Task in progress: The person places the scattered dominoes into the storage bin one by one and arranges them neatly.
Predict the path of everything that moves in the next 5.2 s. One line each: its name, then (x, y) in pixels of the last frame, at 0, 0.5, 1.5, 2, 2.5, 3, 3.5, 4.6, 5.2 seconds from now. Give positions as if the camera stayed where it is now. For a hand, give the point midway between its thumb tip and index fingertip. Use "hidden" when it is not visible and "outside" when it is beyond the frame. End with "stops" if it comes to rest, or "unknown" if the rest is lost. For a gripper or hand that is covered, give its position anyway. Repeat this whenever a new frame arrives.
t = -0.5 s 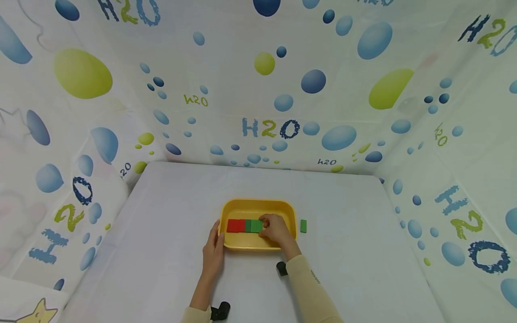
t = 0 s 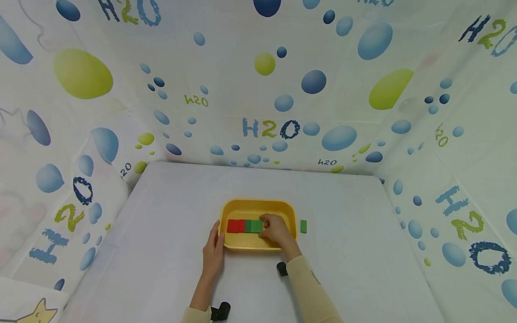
right hand: (252, 227) (258, 219) (293, 200) (302, 211) (300, 221) (299, 225) stops

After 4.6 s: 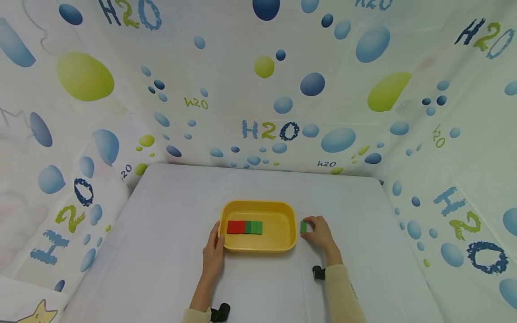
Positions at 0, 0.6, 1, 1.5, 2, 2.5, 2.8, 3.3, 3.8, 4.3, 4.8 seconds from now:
green domino: (303, 228) (306, 225) (307, 225) (311, 219) (309, 208) (295, 208) (284, 211) (272, 217) (267, 222) (265, 227) (265, 228)
right hand: (297, 228) (299, 227) (301, 226) (304, 220) (301, 208) (288, 208) (276, 211) (265, 218) (260, 224) (257, 228) (258, 229)

